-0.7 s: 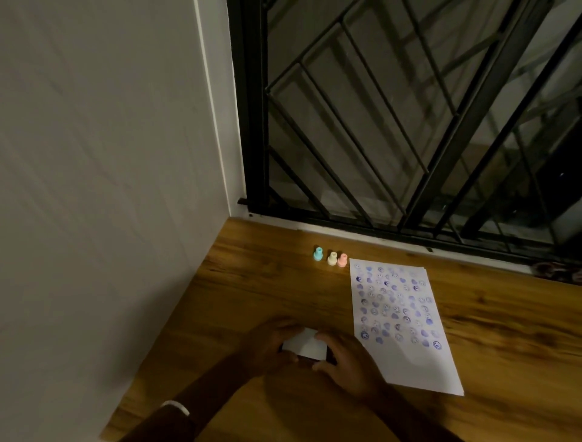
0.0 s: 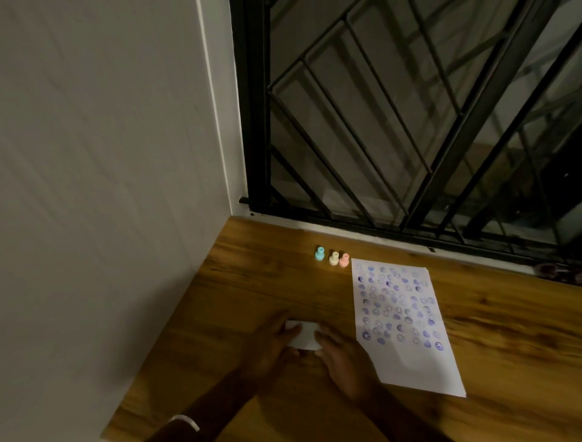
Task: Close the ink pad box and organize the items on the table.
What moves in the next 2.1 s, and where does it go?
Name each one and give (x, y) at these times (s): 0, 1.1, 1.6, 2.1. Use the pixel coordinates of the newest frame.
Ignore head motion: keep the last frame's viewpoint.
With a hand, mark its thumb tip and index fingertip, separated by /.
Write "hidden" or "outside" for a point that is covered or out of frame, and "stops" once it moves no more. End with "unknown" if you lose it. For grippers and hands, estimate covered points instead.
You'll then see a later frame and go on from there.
white ink pad box: (305, 334) (293, 274) (293, 263) (294, 253)
left hand: (297, 347)/(300, 322) (304, 320)/(287, 278) unknown
right hand: (316, 353)/(313, 333) (299, 318)/(302, 277) unknown

